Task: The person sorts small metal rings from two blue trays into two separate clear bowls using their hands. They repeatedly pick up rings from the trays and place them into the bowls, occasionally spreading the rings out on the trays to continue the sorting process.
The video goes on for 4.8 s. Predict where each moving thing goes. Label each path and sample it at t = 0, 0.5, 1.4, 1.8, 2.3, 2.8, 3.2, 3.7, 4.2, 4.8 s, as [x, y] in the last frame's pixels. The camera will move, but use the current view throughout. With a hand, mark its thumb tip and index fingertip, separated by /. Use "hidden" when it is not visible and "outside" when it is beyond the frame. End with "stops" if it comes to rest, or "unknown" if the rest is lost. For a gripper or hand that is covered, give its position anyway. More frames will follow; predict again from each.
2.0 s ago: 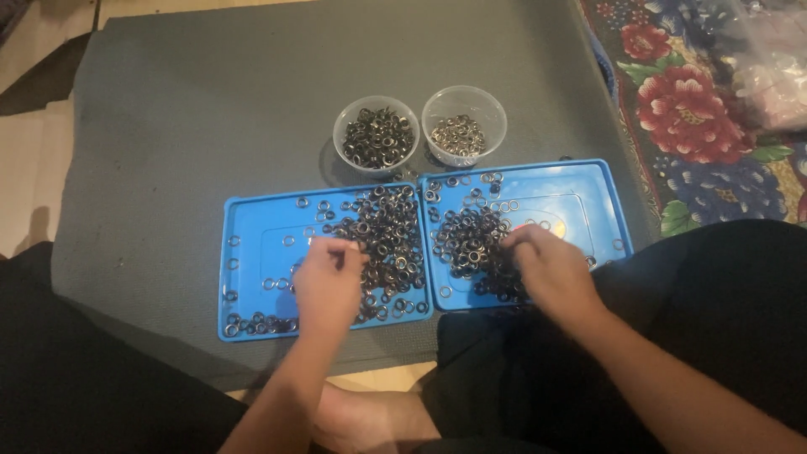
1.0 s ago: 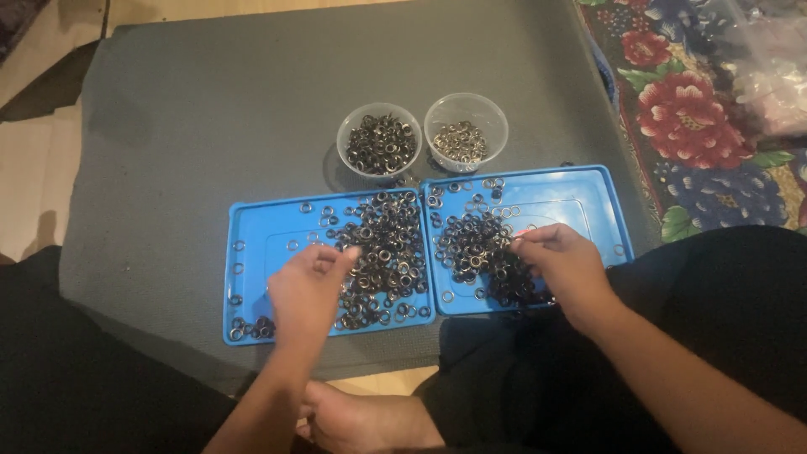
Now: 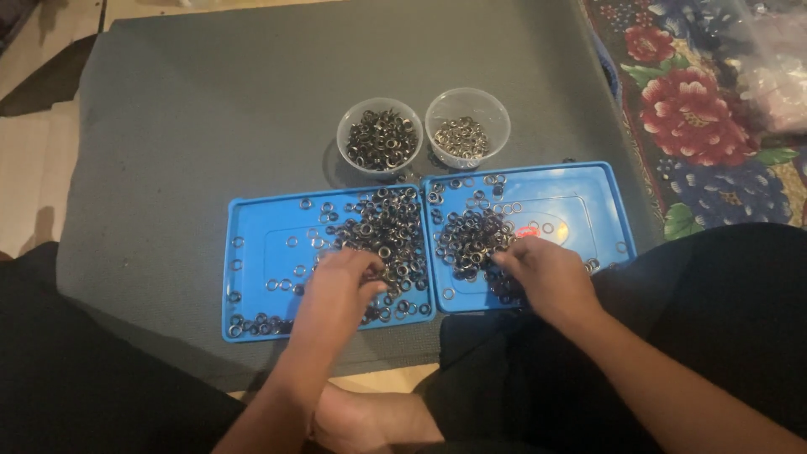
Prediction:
handful of dark metal rings: [371, 272] [327, 255] [377, 277] [327, 267] [375, 255] [343, 261] [323, 261] [317, 255] [319, 260] [334, 257]
handful of dark metal rings: [512, 257] [515, 264] [509, 269] [529, 249] [523, 257] [523, 262] [526, 256] [510, 268] [523, 249] [519, 257]
left hand: [381, 287]/[377, 269] [350, 244]/[346, 248] [398, 287]/[383, 276] [351, 251]/[345, 263] [390, 265]/[380, 249] [361, 268]/[346, 254] [338, 250]/[332, 262] [324, 243]/[331, 251] [341, 255]/[329, 242] [365, 255]/[347, 255]
right hand: [499, 258]/[509, 260] [494, 265]/[504, 264] [488, 280]/[504, 268] [504, 251]/[509, 250] [513, 246]/[516, 243] [497, 271]/[516, 259] [504, 257]/[513, 258] [492, 280]/[499, 265] [514, 248]/[509, 251] [490, 264]/[512, 261]

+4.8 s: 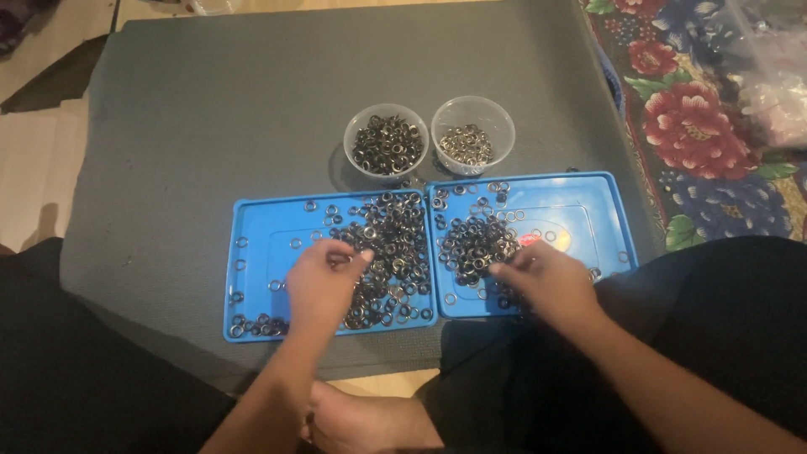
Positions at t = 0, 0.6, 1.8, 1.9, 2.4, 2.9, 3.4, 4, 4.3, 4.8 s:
handful of dark metal rings: [338, 259] [336, 264] [329, 272] [333, 268] [360, 256] [329, 253] [325, 258] [341, 273] [349, 281] [332, 268]
handful of dark metal rings: [521, 264] [527, 263] [521, 263] [521, 263] [538, 256] [532, 254] [539, 257] [514, 267] [513, 273] [518, 265]
left hand: [368, 258]/[350, 257] [362, 268]/[349, 266] [326, 244]/[329, 248] [332, 244]/[334, 244] [379, 261]/[366, 255] [356, 236]/[343, 250] [350, 253]/[348, 258] [349, 260]/[363, 269] [368, 288]/[358, 283] [362, 268]/[342, 264]
right hand: [492, 269]/[514, 267] [514, 268]/[521, 266] [503, 272]/[520, 261] [507, 268]/[517, 267] [511, 253]/[519, 253] [513, 248]/[521, 246] [512, 254]/[517, 247] [500, 268]/[511, 274] [500, 281]/[503, 276] [503, 274]/[511, 262]

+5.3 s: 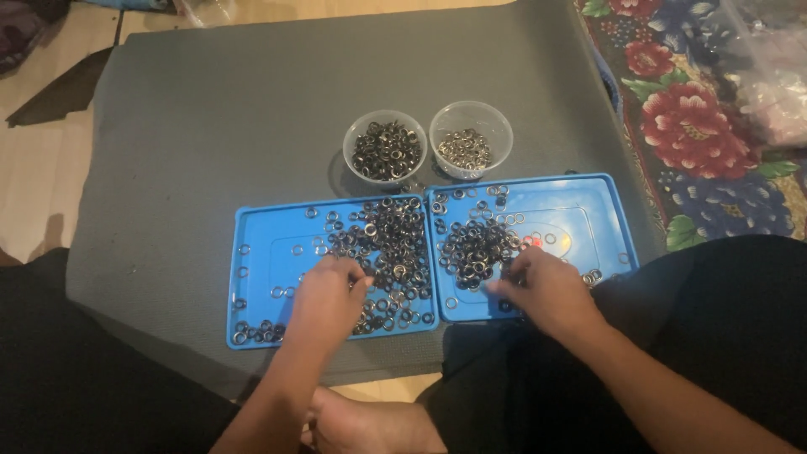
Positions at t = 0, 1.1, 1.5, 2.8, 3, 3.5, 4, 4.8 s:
handful of dark metal rings: [353, 280] [370, 277] [363, 279] [327, 271] [347, 276] [365, 264] [284, 288] [341, 245]
handful of dark metal rings: [517, 277] [525, 266] [525, 257] [514, 275] [519, 272] [526, 262] [532, 269] [526, 262]
left hand: [367, 286]/[361, 286] [386, 286]/[374, 280] [376, 286]/[363, 279] [342, 262]/[354, 262] [343, 262]/[360, 262] [377, 267]/[369, 267] [306, 277]/[302, 283] [359, 246]/[338, 236]
right hand: [498, 285]/[515, 273] [517, 243]/[513, 248] [514, 248]/[518, 249] [497, 282]/[508, 275] [501, 275]/[508, 275] [519, 261]/[523, 265] [519, 257]/[520, 254] [503, 253]/[514, 264]

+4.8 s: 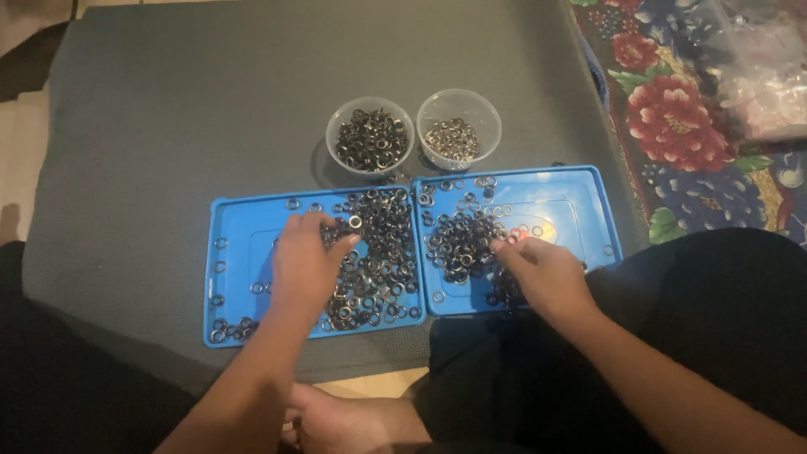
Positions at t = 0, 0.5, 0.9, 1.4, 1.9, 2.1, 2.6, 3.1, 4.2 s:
handful of dark metal rings: [332, 236] [335, 251] [333, 245] [333, 256] [352, 238] [353, 238] [344, 261] [380, 284] [343, 259]
handful of dark metal rings: [520, 256] [508, 270] [524, 259] [515, 263] [527, 250] [529, 263] [536, 257] [496, 272] [519, 264]
left hand: [350, 237]/[328, 226] [346, 254]/[338, 253] [355, 239]/[340, 246] [342, 255]/[337, 257] [362, 242]/[351, 234] [362, 240]/[351, 237] [345, 234]/[353, 233] [397, 300]/[384, 280] [367, 242]/[358, 258]
right hand: [497, 246]/[507, 258] [492, 275]/[499, 269] [495, 259]/[510, 259] [500, 266]/[508, 262] [510, 246]/[513, 246] [520, 237]/[518, 255] [528, 231]/[527, 225] [476, 287]/[488, 268] [505, 253]/[508, 251]

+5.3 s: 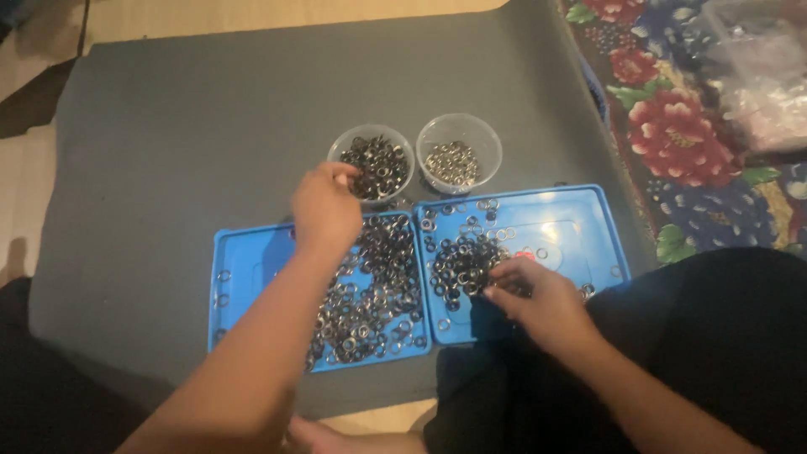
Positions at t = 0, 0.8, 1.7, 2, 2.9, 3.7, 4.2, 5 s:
handful of dark metal rings: [349, 179] [330, 170] hidden hidden hidden hidden hidden hidden
handful of dark metal rings: [512, 285] [494, 290] [351, 146] hidden hidden hidden hidden hidden
large pile of metal rings: [372, 290] [372, 290] [326, 283] [328, 285] [364, 288] [360, 295] [360, 297] [359, 307]
left hand: [337, 179]/[350, 175] [335, 176]/[334, 149] [354, 300]/[327, 266] [349, 304]/[328, 267] [367, 333]/[345, 286] [361, 334]/[342, 289] [362, 337]/[344, 291] [316, 320]/[293, 285]
right hand: [493, 298]/[494, 276] [482, 299]/[476, 286] [363, 153]/[338, 153] [366, 138]/[347, 138] [502, 344]/[534, 344] [549, 320]/[564, 326] [548, 332]/[555, 325] [535, 345]/[548, 338]

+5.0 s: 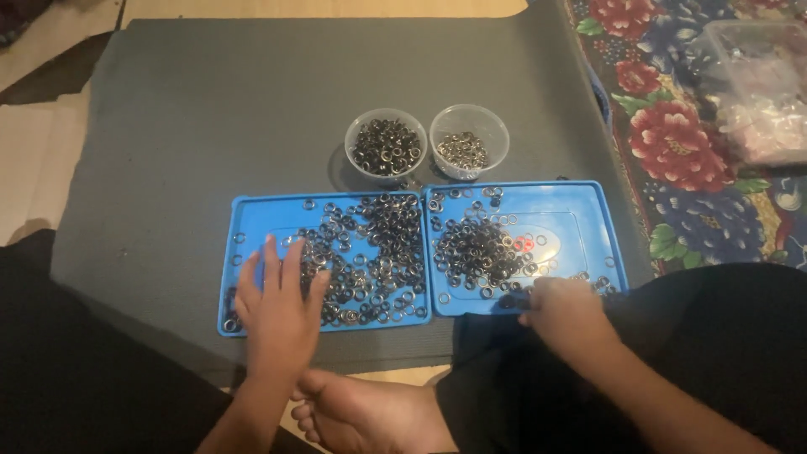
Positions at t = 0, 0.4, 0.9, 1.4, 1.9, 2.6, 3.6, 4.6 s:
large pile of metal rings: [369, 259] [374, 256] [368, 257] [367, 252] [365, 252] [370, 251] [368, 248] [346, 251]
left hand: [323, 278]/[302, 245] [335, 286]/[319, 256] [342, 294]/[326, 257] [345, 290]/[318, 254] [351, 284]/[323, 248] [363, 279]/[325, 238] [378, 277]/[343, 235] [432, 241]/[404, 201]
right hand: [529, 321]/[542, 315] [521, 315]/[540, 317] [519, 322]/[529, 317] [527, 235]/[594, 239] [506, 238]/[559, 225] [530, 241]/[584, 232] [476, 266]/[494, 221] [479, 273]/[482, 234]

